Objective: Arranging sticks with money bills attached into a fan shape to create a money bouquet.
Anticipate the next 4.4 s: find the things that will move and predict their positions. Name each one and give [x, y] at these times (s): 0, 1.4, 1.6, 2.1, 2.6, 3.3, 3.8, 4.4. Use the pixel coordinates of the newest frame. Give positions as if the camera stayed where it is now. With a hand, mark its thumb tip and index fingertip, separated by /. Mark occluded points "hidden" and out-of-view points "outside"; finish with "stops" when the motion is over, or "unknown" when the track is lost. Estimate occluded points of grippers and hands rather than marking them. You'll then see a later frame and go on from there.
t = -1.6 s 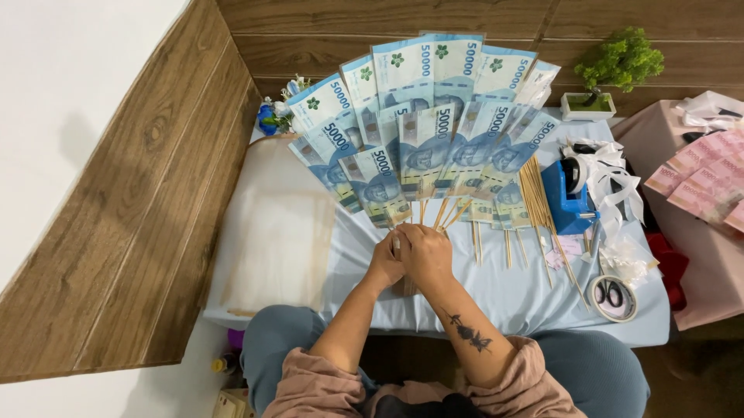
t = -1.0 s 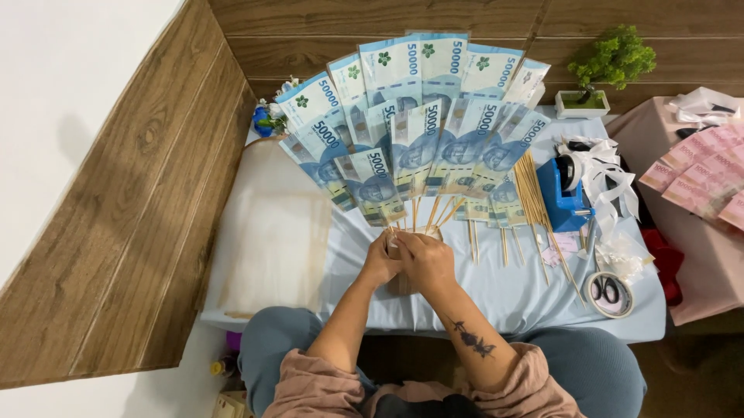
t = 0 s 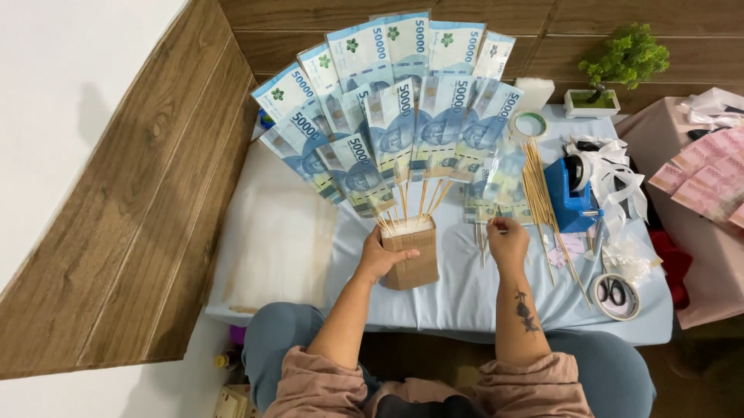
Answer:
blue banknote on a stick: [507, 180] [400, 143] [403, 147] [395, 161] [400, 170] stops
blue banknote on a stick: [480, 202] [480, 202] [480, 202] [480, 202] [480, 202] [480, 202] [482, 203] [596, 151]
right hand: [491, 227]/[493, 224] [412, 217]/[412, 214] [412, 219]/[412, 217] [409, 227]/[414, 223] [413, 224]/[415, 224] [418, 230]/[419, 228] [487, 243]/[486, 239] [508, 203]/[508, 205]

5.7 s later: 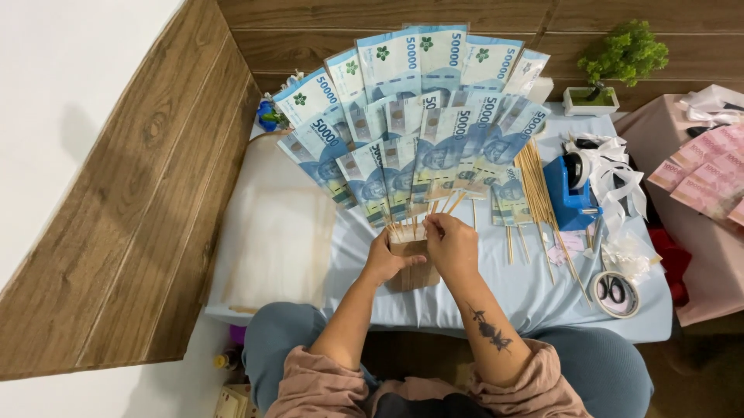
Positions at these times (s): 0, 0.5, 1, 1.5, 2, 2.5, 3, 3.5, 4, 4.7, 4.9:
blue banknote on a stick: [442, 154] [443, 163] [440, 170] [439, 170] [429, 163] [430, 165] [434, 166] [434, 168] [429, 170] stops
blue banknote on a stick: [473, 193] [473, 193] [473, 193] [473, 193] [473, 193] [468, 190] [475, 190] [539, 134] [468, 144] [463, 152] [462, 158]
right hand: [429, 223]/[431, 221] [430, 222]/[431, 221] [429, 226]/[430, 226] [428, 227]/[428, 226] [470, 235]/[472, 225] [483, 242]/[481, 241] [471, 234]/[471, 230] [455, 217]/[460, 215] [434, 226]/[437, 225] [435, 223]/[438, 228] [435, 227]/[437, 235]

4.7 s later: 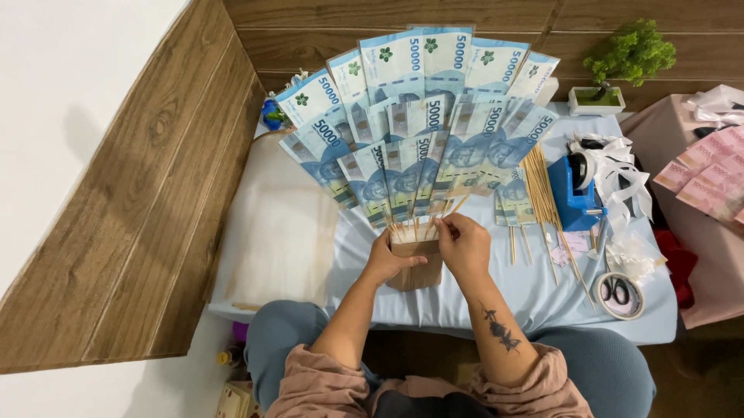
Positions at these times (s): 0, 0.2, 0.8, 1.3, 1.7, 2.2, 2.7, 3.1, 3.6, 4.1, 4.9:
money bouquet with cardboard-wrapped foam base: [416, 258] [415, 257] [417, 258] [417, 257] [416, 257] [415, 257] [415, 256] [414, 256] [415, 256] [417, 255] [405, 236]
blue banknote on a stick: [369, 186] [367, 185] [369, 187] [370, 188] [368, 187] [369, 186] [369, 186] [367, 184] [368, 182] [365, 182] [307, 171]
blue banknote on a stick: [405, 179] [403, 178] [404, 181] [404, 181] [403, 181] [404, 180] [404, 179] [404, 178] [404, 176] [400, 174] [342, 151]
blue banknote on a stick: [432, 171] [431, 170] [433, 173] [435, 174] [433, 173] [435, 173] [435, 172] [436, 170] [436, 169] [433, 168] [370, 137]
blue banknote on a stick: [467, 151] [466, 157] [474, 160] [500, 151] [490, 156] [480, 165] [470, 172] [471, 170] [471, 171] [472, 171] [408, 130]
left hand: [424, 264]/[406, 234] [425, 262]/[406, 233] [425, 264]/[406, 234] [423, 266]/[406, 235] [424, 265]/[406, 235] [423, 264]/[406, 235] [424, 263]/[407, 233] [424, 262]/[406, 232] [424, 262]/[406, 231] [427, 262]/[405, 230] [415, 237]/[384, 214]
right hand: [438, 222]/[441, 227] [438, 226]/[440, 235] [445, 219]/[446, 226] [453, 210]/[454, 219] [447, 211]/[448, 220] [443, 223]/[446, 231] [438, 233]/[443, 236] [441, 228]/[443, 230] [440, 232]/[443, 234] [446, 230]/[448, 231] [432, 258]/[432, 262]

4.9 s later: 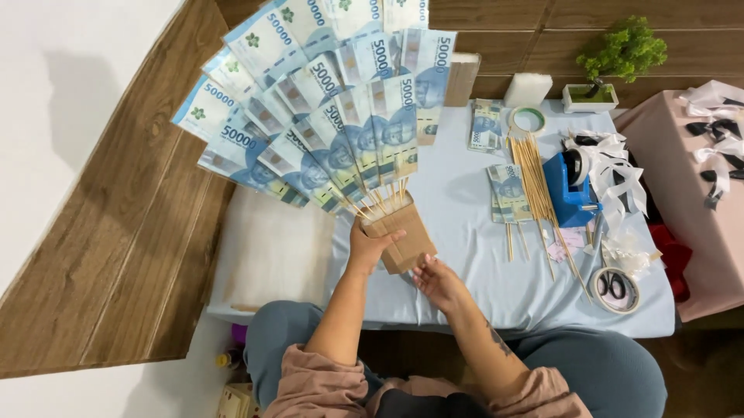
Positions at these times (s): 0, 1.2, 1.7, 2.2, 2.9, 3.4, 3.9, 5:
money bouquet with cardboard-wrapped foam base: [399, 235] [412, 244] [396, 236] [411, 248] [408, 251] [406, 251] stops
blue banknote on a stick: [300, 172] [330, 161] [299, 167] [361, 172] stops
blue banknote on a stick: [335, 151] [364, 146] [330, 146] [396, 164] [391, 163] [385, 159] [386, 139] [392, 140]
blue banknote on a stick: [362, 137] [394, 135] [357, 132] [427, 157] [419, 155] hidden hidden [430, 142]
blue banknote on a stick: [395, 128] [429, 132] [390, 125] [459, 157] stops
blue banknote on a stick: [511, 193] [511, 193] [511, 193] [512, 190] [467, 145] [409, 154] [400, 158] [393, 180]
left hand: [408, 235]/[378, 213] [420, 252]/[396, 220] [407, 237]/[378, 214] [421, 254]/[399, 225] [418, 253]/[398, 225] [418, 252]/[399, 226] [416, 251]/[399, 226] [411, 248]/[399, 227]
right hand: [426, 256]/[427, 260] [430, 264]/[422, 258] [445, 266]/[445, 263] [521, 230]/[521, 226] [424, 205]/[432, 205] [402, 204]/[407, 204] [402, 210]/[405, 210] [399, 224]/[402, 226]

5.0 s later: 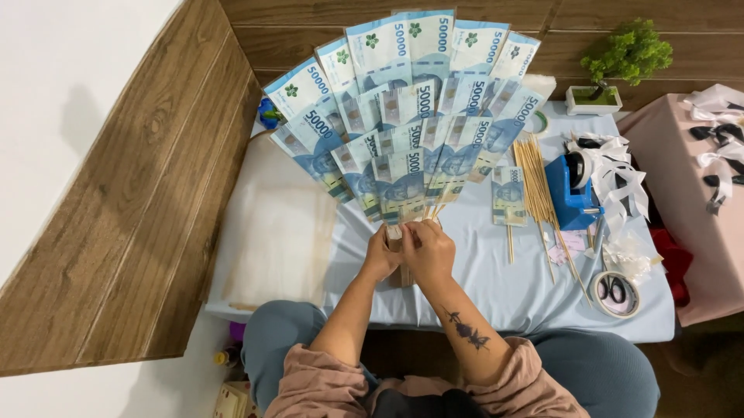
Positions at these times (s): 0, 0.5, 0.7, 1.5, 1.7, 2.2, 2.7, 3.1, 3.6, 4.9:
blue banknote on a stick: [508, 195] [508, 195] [508, 195] [507, 200] [519, 178] [473, 146] [480, 155] [480, 156] [470, 154] [483, 157]
right hand: [402, 227]/[406, 229] [404, 232]/[407, 234] [404, 233]/[406, 234] [518, 249]/[516, 245] [516, 232]/[519, 231] [441, 210]/[449, 208] [440, 210]/[448, 210] stops

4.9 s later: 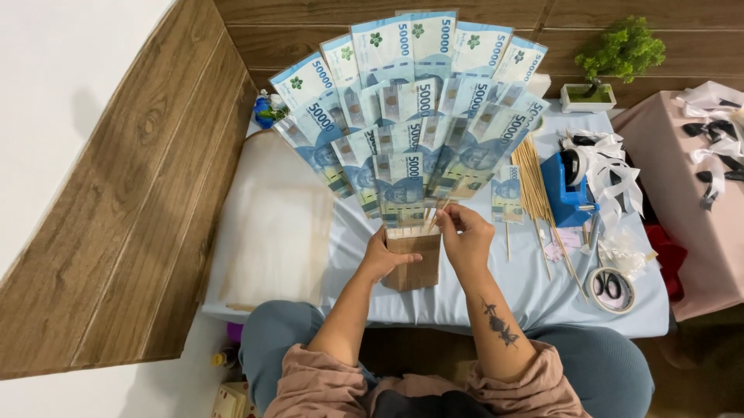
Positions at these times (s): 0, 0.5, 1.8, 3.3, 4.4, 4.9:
blue banknote on a stick: [480, 156] [468, 153] [459, 149] [438, 157] [445, 173] [444, 168]
right hand: [439, 211]/[444, 213] [434, 213]/[439, 214] [432, 210]/[436, 208] [429, 219]/[430, 214] [429, 229]/[429, 226] [424, 224]/[428, 225]

